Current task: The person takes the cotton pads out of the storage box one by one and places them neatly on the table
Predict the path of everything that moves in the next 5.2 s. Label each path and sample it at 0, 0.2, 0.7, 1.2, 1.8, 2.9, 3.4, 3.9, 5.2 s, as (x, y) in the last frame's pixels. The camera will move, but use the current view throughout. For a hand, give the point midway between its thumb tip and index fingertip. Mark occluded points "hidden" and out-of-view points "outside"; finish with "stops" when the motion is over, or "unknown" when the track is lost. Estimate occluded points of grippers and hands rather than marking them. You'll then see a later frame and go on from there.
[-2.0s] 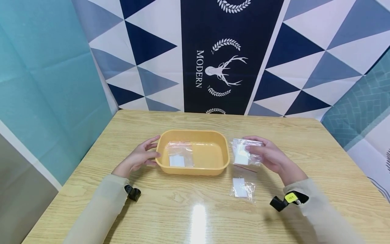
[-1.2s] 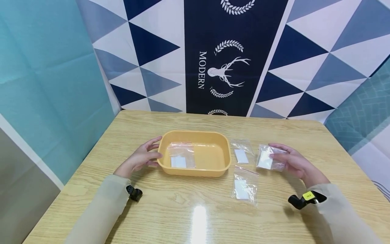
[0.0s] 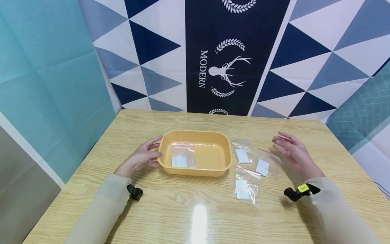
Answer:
right hand: (285, 136) (282, 134) (276, 129) (268, 126) (252, 121) (227, 122) (209, 122) (193, 123) (187, 159)

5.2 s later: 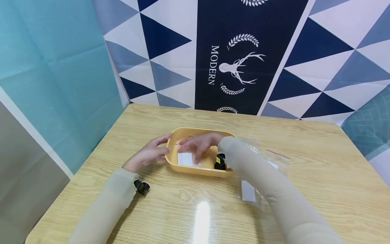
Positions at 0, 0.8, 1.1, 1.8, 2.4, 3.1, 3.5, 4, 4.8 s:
yellow plastic storage box: (202, 152) (202, 152) (203, 152) (204, 153) (205, 153) (205, 153) (204, 154) (202, 161) (202, 164)
cotton pad in clear zip bag: (188, 156) (189, 154) (189, 147) (202, 147) (225, 153) (273, 169) (289, 192) (291, 204) (283, 206)
left hand: (177, 143) (177, 143) (178, 143) (178, 143) (178, 144) (178, 144) (177, 145) (175, 152) (175, 154)
right hand: (193, 158) (195, 146) (195, 137) (205, 130) (228, 130) (274, 148) (288, 169) (288, 180) (300, 162)

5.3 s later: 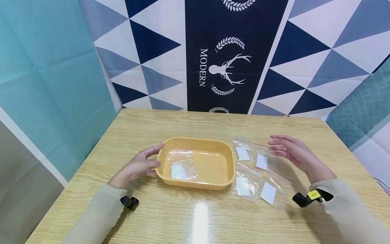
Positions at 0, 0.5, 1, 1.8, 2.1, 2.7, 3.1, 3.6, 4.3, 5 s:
cotton pad in clear zip bag: (182, 167) (182, 167) (182, 167) (182, 167) (182, 167) (182, 167) (182, 167) (178, 161) (177, 163) (175, 156)
right hand: (279, 139) (266, 132) (253, 124) (225, 120) (213, 125) (192, 134) (183, 144) (183, 165) (184, 170) (184, 161)

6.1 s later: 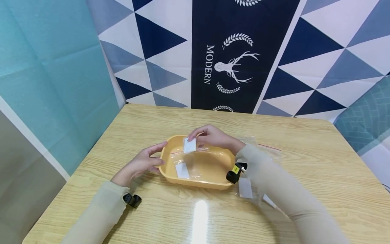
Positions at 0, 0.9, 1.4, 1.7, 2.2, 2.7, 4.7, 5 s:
cotton pad in clear zip bag: (192, 144) (213, 144) (243, 150) (259, 152) (288, 160) (300, 163) (290, 160) (287, 160)
right hand: (199, 141) (218, 140) (247, 144) (264, 147) (296, 154) (308, 156) (310, 159) (302, 162)

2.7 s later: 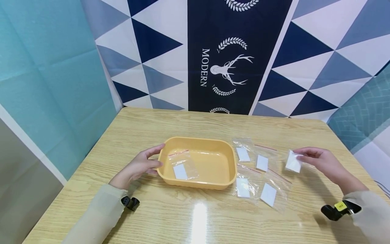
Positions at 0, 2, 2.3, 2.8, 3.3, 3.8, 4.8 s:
cotton pad in clear zip bag: (294, 161) (285, 159) (282, 159) (278, 160) (287, 164) stops
right hand: (303, 155) (305, 158) (297, 161) (297, 158) (301, 152) (288, 133) (245, 119)

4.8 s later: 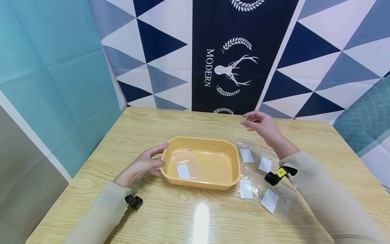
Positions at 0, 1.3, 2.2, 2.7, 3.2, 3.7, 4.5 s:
cotton pad in clear zip bag: (186, 167) (186, 167) (186, 167) (181, 168) (180, 169) (181, 164) (198, 141)
right hand: (249, 120) (196, 136) (197, 161) (189, 167) (187, 169) (189, 160) (208, 139)

